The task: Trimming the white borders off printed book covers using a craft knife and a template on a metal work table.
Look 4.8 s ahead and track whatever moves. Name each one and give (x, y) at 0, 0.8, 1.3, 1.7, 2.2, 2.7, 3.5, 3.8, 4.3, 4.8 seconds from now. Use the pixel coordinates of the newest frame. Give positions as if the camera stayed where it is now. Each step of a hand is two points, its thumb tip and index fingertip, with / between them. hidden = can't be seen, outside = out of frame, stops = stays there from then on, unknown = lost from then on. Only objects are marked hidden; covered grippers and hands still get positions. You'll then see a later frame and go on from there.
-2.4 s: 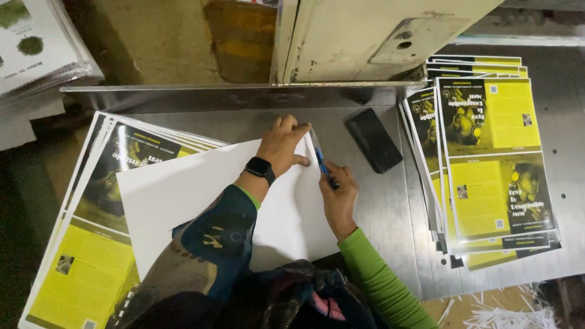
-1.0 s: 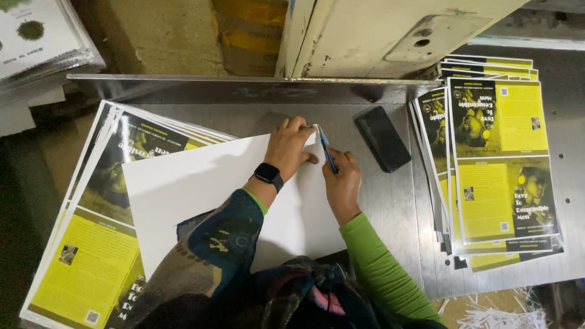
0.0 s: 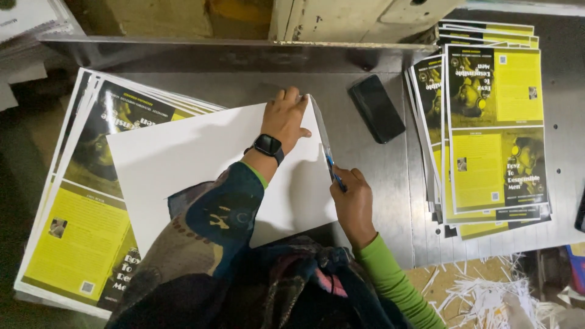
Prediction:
blue craft knife: (334, 171) (347, 232) (373, 218) (377, 149) (385, 228) (398, 225) (420, 219) (492, 239) (584, 280) outside
yellow and black book cover sheet with white back: (224, 178) (221, 169) (223, 174) (247, 195) (262, 170) (348, 160) (302, 175) (365, 198) (403, 215) (487, 247)
left hand: (309, 135)/(306, 100) (313, 145)/(302, 97) (288, 137)/(274, 99) (319, 144)/(315, 141) (319, 104)/(311, 100) (504, 67)/(455, 81) (244, 96)/(251, 50) (286, 93)/(287, 64) (424, 236)/(437, 192) (526, 288)/outside
right hand: (338, 183)/(333, 171) (353, 259)/(350, 241) (374, 234)/(375, 224) (349, 161)/(363, 147) (366, 241)/(372, 235) outside (398, 223)/(402, 217) (458, 235)/(463, 234) (559, 268)/outside outside

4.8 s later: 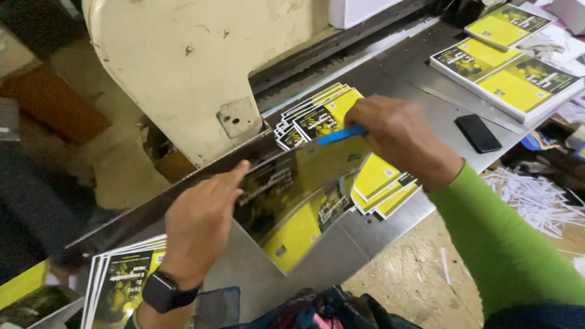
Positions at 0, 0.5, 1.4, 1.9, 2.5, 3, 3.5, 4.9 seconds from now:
blue craft knife: (340, 135) (521, 106) (440, 212) (429, 181) (418, 180) (346, 196) (244, 230) (283, 206)
yellow and black book cover sheet with white back: (302, 196) (362, 101) (353, 155) (386, 136) (360, 138) stops
yellow and black book cover sheet with white back: (128, 292) (128, 292) (128, 292) (128, 292) (83, 327) outside outside (155, 231)
left hand: (236, 192)/(242, 161) (252, 222)/(234, 198) (282, 183)/(279, 178) (212, 265)/(209, 267) (203, 295)/(171, 292) (196, 303)/(189, 288) (205, 307)/(202, 303) (253, 236)/(244, 199)
right hand: (346, 130)/(348, 128) (484, 127)/(481, 124) (408, 217)/(420, 209) (401, 187)/(412, 184) (396, 183)/(409, 181) (333, 200)/(331, 193) (239, 245)/(229, 237) (289, 217)/(285, 210)

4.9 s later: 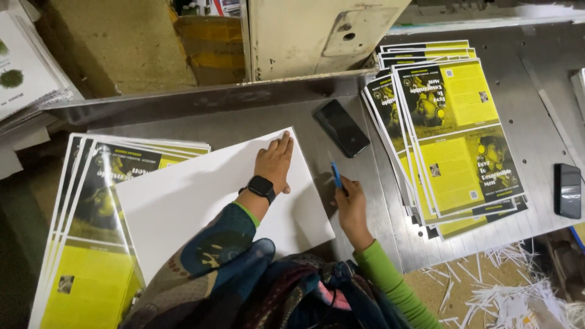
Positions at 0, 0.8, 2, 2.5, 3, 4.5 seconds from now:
blue craft knife: (336, 175) (305, 151) (319, 186) (335, 227) (343, 255) (358, 219)
yellow and black book cover sheet with white back: (224, 206) (217, 197) (217, 202) (220, 196) (223, 197) (251, 193)
left hand: (286, 192)/(292, 142) (279, 172)/(291, 137) (279, 177)/(291, 138) (286, 191)/(291, 138) (287, 191)/(289, 136) (267, 120)/(262, 121)
right hand: (339, 192)/(336, 181) (306, 158)/(304, 145) (324, 197)/(319, 184) (338, 238)/(335, 225) (348, 277)/(347, 259) (344, 230)/(349, 227)

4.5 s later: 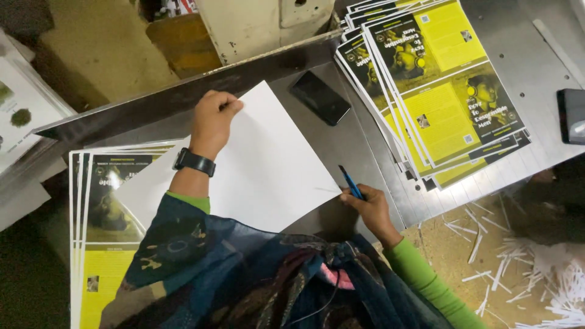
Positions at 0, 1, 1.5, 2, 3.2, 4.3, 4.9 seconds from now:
blue craft knife: (351, 184) (534, 223) (432, 183) (318, 164) (314, 139) (299, 123) (297, 120)
yellow and black book cover sheet with white back: (233, 174) (246, 92) (216, 67) (185, 192) (237, 192) (233, 186) (235, 187)
left hand: (241, 103)/(237, 106) (101, 93)/(103, 100) (62, 154)/(77, 156) (143, 271)/(138, 266) (284, 150)/(289, 116) (282, 101)/(276, 100) (277, 93)/(276, 97)
right hand: (339, 196)/(343, 193) (509, 243)/(539, 223) (399, 189)/(415, 163) (295, 188)/(302, 168) (313, 148)/(316, 137) (304, 135)/(299, 123) (303, 130)/(298, 119)

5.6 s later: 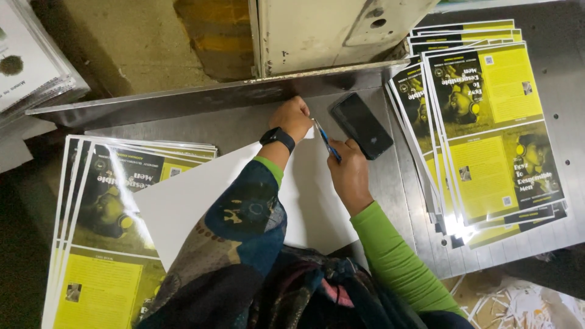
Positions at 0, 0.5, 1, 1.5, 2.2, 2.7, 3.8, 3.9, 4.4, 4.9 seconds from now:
blue craft knife: (329, 143) (333, 155) (343, 179) (345, 178) (332, 152) (330, 148) (345, 180) (347, 185) (358, 210) (369, 233)
thin clear trimmed strip: hidden hidden hidden hidden hidden hidden (326, 142) (327, 143) (330, 151) (334, 162)
left hand: (308, 122)/(307, 117) (307, 121)/(307, 116) (322, 131)/(309, 118) (326, 132)/(309, 119) (318, 119)/(307, 118) stops
right hand: (333, 155)/(330, 144) (341, 169)/(336, 155) (351, 193)/(346, 181) (349, 189)/(348, 174) (336, 163)/(333, 150) (336, 159)/(331, 148) (351, 194)/(345, 182) (353, 198)/(347, 186) (364, 224)/(359, 207) (375, 246)/(371, 230)

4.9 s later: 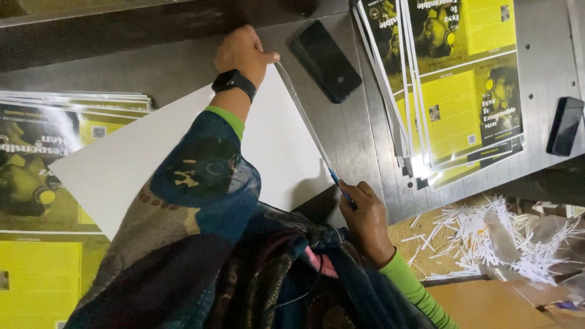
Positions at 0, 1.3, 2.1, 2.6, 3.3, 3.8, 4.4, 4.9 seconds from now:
blue craft knife: (339, 184) (335, 171) (358, 155) (404, 212) (439, 202) (554, 218) (514, 276) (522, 267)
yellow and black book cover sheet with white back: (197, 160) (229, 186) (251, 205) (265, 199) (330, 263) (344, 264) (366, 238) (360, 232)
thin clear trimmed strip: (300, 110) (311, 138) (342, 169) (387, 231) (405, 213) (467, 221) hidden hidden
left hand: (278, 55)/(260, 51) (259, 118)/(242, 99) (287, 133)/(277, 127) (279, 126)/(268, 120) (394, 210)/(382, 200) (401, 218)/(389, 209) (378, 159)/(364, 162) (361, 136)/(333, 144)
right hand: (345, 197)/(340, 181) (326, 180)/(335, 162) (335, 169)/(343, 166) (388, 226)/(391, 219) (408, 215)/(415, 208) (525, 216)/(524, 208) (501, 285)/(514, 283) (512, 262)/(524, 257)

